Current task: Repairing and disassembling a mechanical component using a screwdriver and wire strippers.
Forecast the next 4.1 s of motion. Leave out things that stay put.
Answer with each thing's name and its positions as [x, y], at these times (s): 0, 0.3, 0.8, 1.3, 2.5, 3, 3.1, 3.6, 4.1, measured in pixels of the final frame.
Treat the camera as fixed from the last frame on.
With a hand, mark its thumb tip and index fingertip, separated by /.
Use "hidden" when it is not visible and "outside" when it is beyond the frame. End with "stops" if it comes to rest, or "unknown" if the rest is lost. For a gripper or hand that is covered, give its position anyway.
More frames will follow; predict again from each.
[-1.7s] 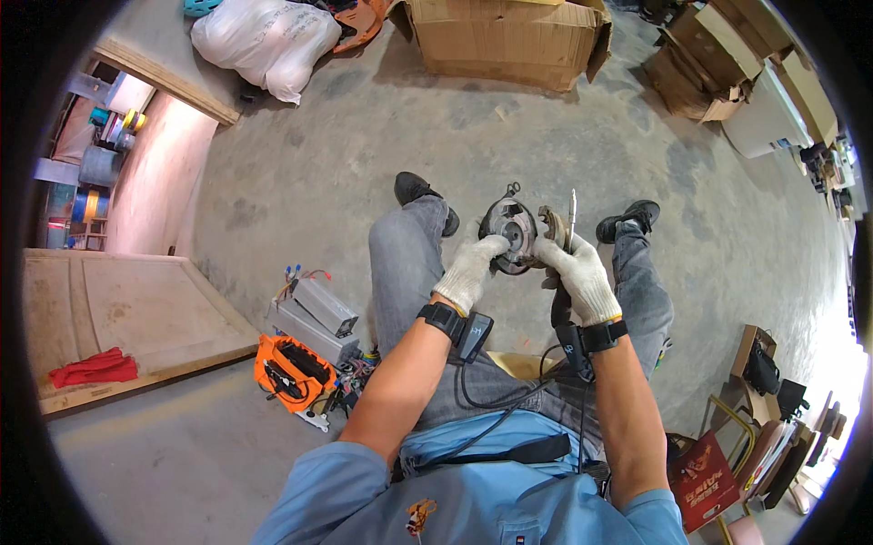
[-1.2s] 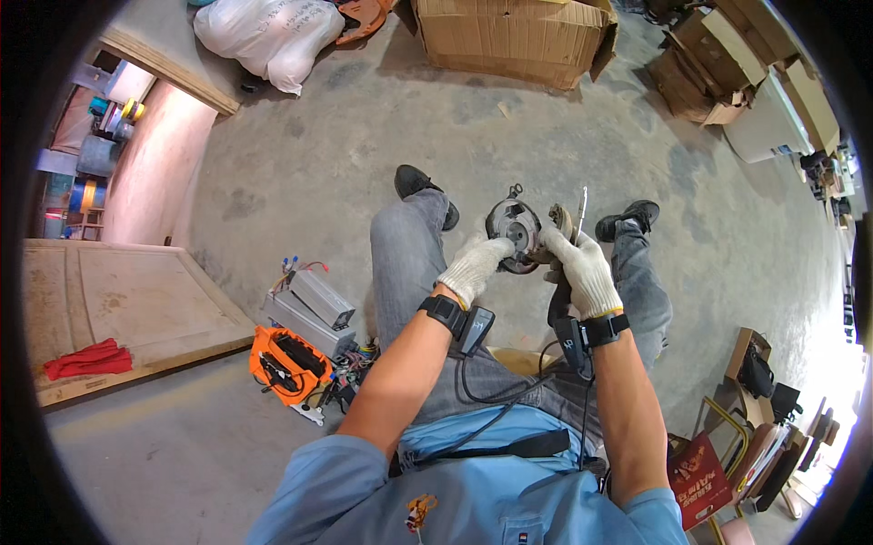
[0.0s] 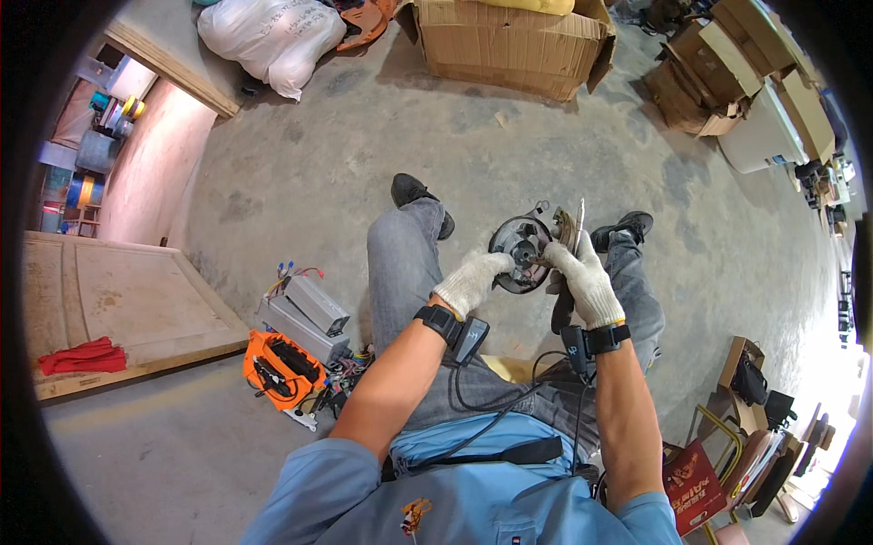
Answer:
round metal brake backing plate: [522, 253] [523, 254] [503, 244] [498, 244] [535, 240] stops
black and red screwdriver: [570, 270] [571, 271] [596, 275] [617, 240] [608, 221] [604, 153] [603, 147] [599, 221] [574, 228]
curved metal brake shoe: [563, 233] [568, 234] [589, 248] [590, 253] [583, 245] [566, 188] [567, 189] [544, 171] [539, 161]
curved metal brake shoe: [572, 234] [576, 236] [597, 249] [596, 255] [589, 246] [577, 190] [578, 190] [557, 176] [554, 165]
left hand: [512, 263]/[513, 232] [513, 263]/[515, 234] [497, 246]/[501, 228] [497, 233]/[490, 229] [548, 214]/[541, 220] [572, 161]/[582, 173] [573, 165]/[582, 178] [557, 168]/[559, 169] [556, 161]/[554, 166]
right hand: [551, 247]/[552, 240] [556, 246]/[557, 238] [590, 237]/[593, 240] [597, 244]/[595, 247] [579, 241]/[577, 242] [567, 195]/[570, 180] [572, 196]/[580, 180] [578, 245]/[575, 249] [565, 274]/[566, 281]

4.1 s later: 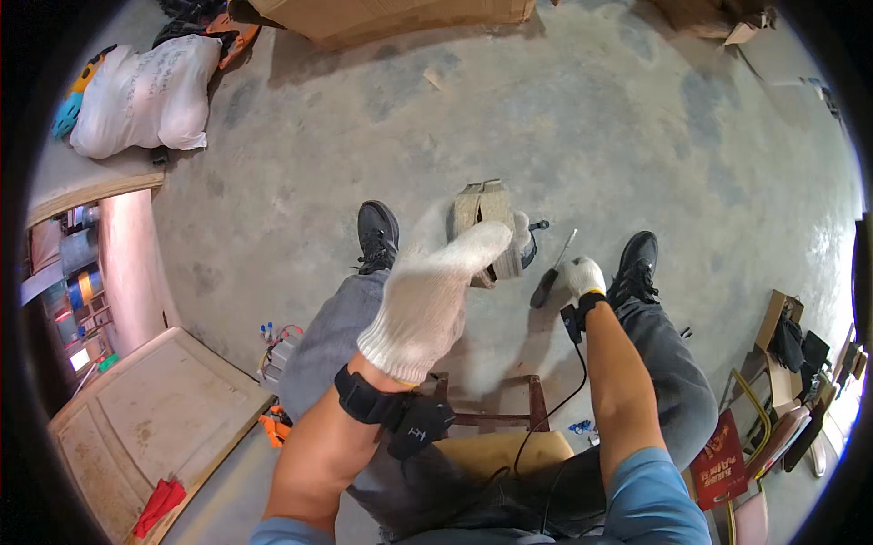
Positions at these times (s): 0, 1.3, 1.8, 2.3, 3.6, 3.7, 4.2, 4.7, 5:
curved metal brake shoe: [467, 222] [523, 238] [538, 232] [541, 230] [555, 211] [555, 211] [559, 209] [594, 236] [612, 224]
curved metal brake shoe: [496, 222] [586, 228] [600, 223] [606, 224] [616, 213] [616, 213] [607, 209] [611, 234] [631, 238]
left hand: [494, 226]/[501, 211] [547, 225]/[555, 202] [555, 219]/[555, 199] [555, 227]/[548, 190] [571, 252]/[559, 194] [572, 251]/[560, 198] [577, 251]/[560, 202] [590, 281]/[601, 222] [563, 219]/[555, 179]
right hand: [567, 261]/[570, 266] [584, 263]/[583, 234] [602, 244]/[590, 225] [606, 249]/[596, 230] [597, 249]/[603, 226] [598, 248]/[604, 226] [598, 244]/[609, 190] [609, 232]/[600, 198] [639, 223]/[617, 184]

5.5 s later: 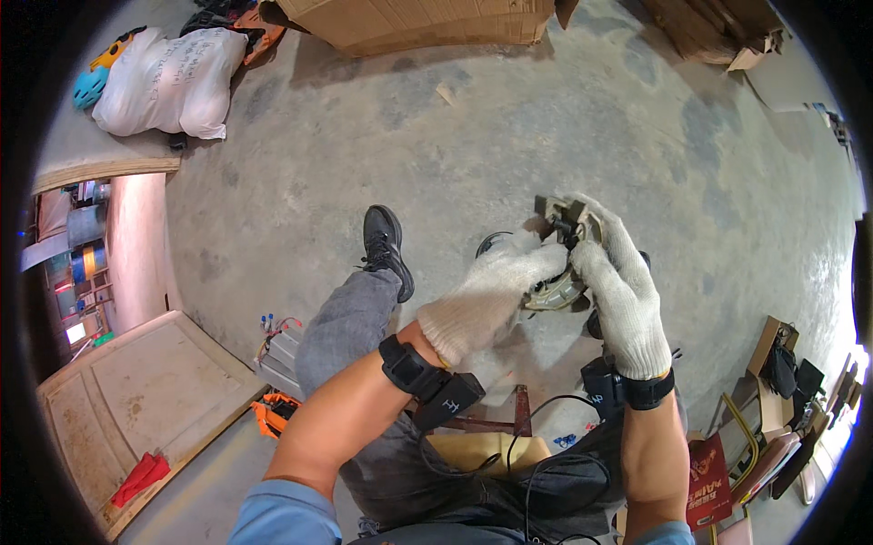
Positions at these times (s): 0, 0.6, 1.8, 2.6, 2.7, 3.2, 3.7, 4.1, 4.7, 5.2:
curved metal brake shoe: [581, 266] [588, 270] [590, 266] [612, 272] [613, 279] [618, 280] [617, 283] [612, 284] [619, 284] [623, 281]
left hand: [565, 256]/[580, 241] [547, 235]/[545, 223] [564, 252]/[562, 228] [559, 243]/[561, 228] [557, 243]/[556, 228] [562, 251]/[558, 226] [566, 261]/[561, 232] [570, 260]/[578, 246] [568, 259]/[571, 246] [561, 248]/[557, 233]
right hand: [583, 250]/[573, 205] [583, 253]/[578, 226] [601, 243]/[592, 216] [620, 250]/[602, 208] [626, 246]/[609, 205] [609, 238]/[610, 209] [613, 240]/[611, 211] [606, 244]/[602, 213] [611, 241]/[609, 211] [609, 249]/[602, 210]

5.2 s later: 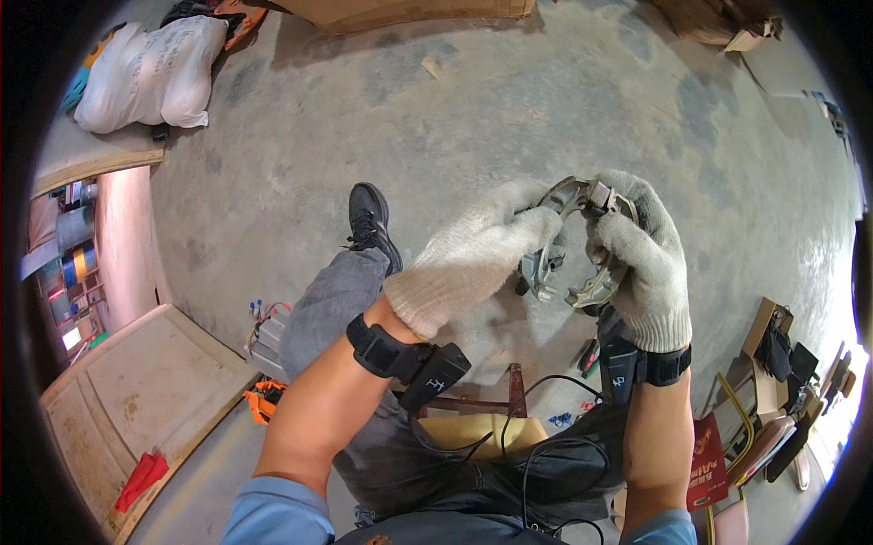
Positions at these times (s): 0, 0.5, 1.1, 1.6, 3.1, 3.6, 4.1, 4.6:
curved metal brake shoe: [546, 225] [546, 227] [541, 214] [537, 210] [517, 194] [522, 196] [515, 196] [517, 185]
curved metal brake shoe: [621, 256] [624, 255] [628, 242] [619, 230] [604, 242] [597, 246] [587, 254] [588, 254]
left hand: [554, 221]/[549, 205] [557, 218]/[545, 201] [562, 222]/[555, 196] [553, 216]/[546, 199] [540, 190]/[521, 181] [541, 210]/[542, 188] [543, 206]/[543, 201] [528, 189]/[547, 196]
right hand: [606, 222]/[597, 181] [620, 218]/[603, 176] [612, 204]/[604, 174] [605, 211]/[608, 177] [594, 216]/[607, 192] [589, 228]/[584, 198] [580, 236]/[576, 204] [587, 232]/[580, 197]

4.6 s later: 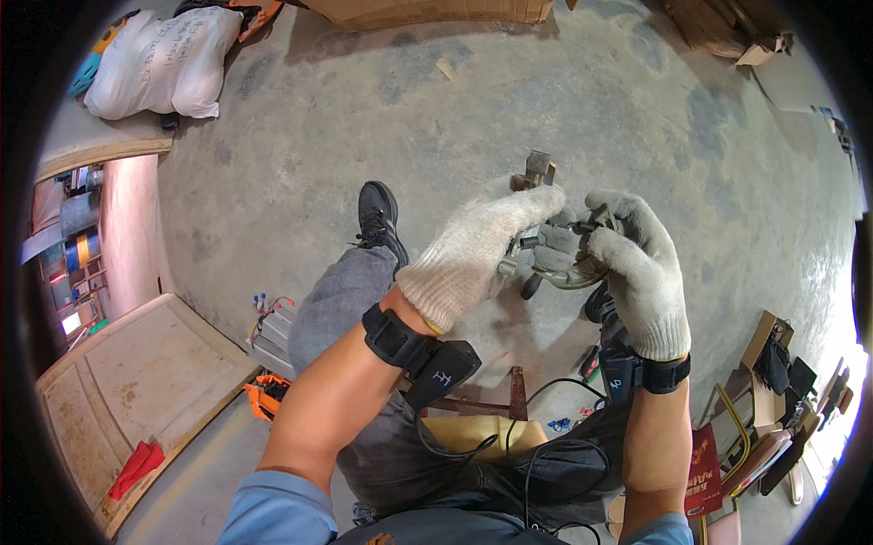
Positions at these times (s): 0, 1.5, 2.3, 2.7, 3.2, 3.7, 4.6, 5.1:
curved metal brake shoe: [532, 191] [538, 213] [463, 161] [467, 164] [482, 169] [480, 165] [534, 202] [545, 211]
curved metal brake shoe: [599, 260] [602, 266] [618, 250] [581, 261] [558, 263] [549, 252] stops
left hand: [543, 194]/[560, 202] [569, 230]/[568, 218] [477, 167]/[492, 150] [477, 142]/[493, 148] [488, 154]/[498, 161] [486, 153]/[500, 159] [528, 176]/[551, 164] [541, 193]/[556, 176]
right hand: [598, 239]/[591, 205] [626, 229]/[600, 196] [626, 227]/[626, 207] [576, 250]/[585, 244] [557, 256]/[567, 251] [627, 197]/[619, 185] [553, 236]/[548, 218] [554, 224]/[551, 212]

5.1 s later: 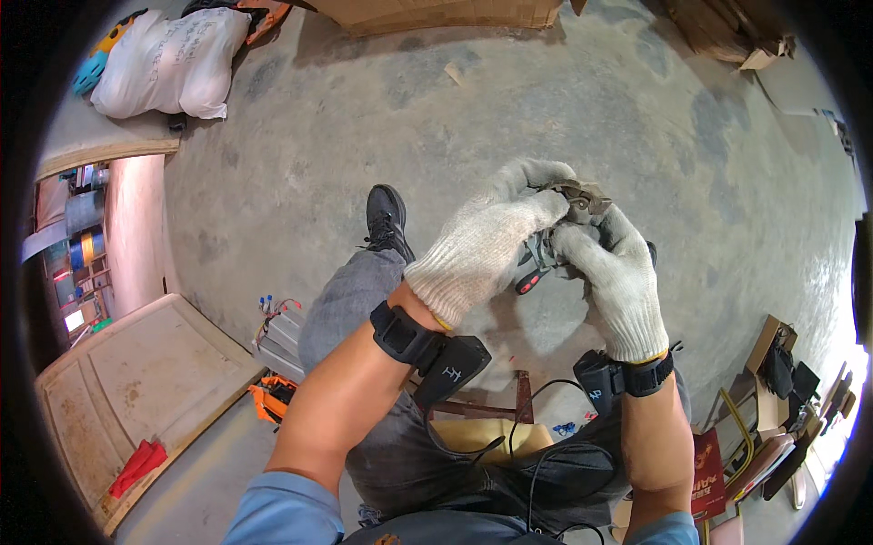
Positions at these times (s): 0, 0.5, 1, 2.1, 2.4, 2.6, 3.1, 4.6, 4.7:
curved metal brake shoe: [557, 215] [546, 213] [524, 226] hidden hidden hidden hidden hidden hidden
small black spring: [554, 232] [551, 236] [599, 217] [632, 235] [608, 211] [602, 215] hidden [644, 223] [644, 226]
green and yellow pliers: hidden hidden hidden hidden hidden hidden [732, 368] [651, 368] [656, 371]
left hand: [553, 197]/[566, 181] [550, 197]/[561, 192] [527, 212]/[507, 198] [620, 225]/[615, 227] [591, 215]/[594, 220] [584, 213]/[581, 227] [565, 188]/[565, 201] [639, 212]/[630, 219] [639, 216]/[631, 223]
right hand: [565, 228]/[561, 216] [569, 250]/[566, 232] [612, 224]/[611, 218] [650, 237]/[637, 227] [629, 234]/[620, 212] [620, 237]/[623, 204] [590, 213]/[592, 200] [630, 357]/[628, 365] [634, 360]/[632, 368]

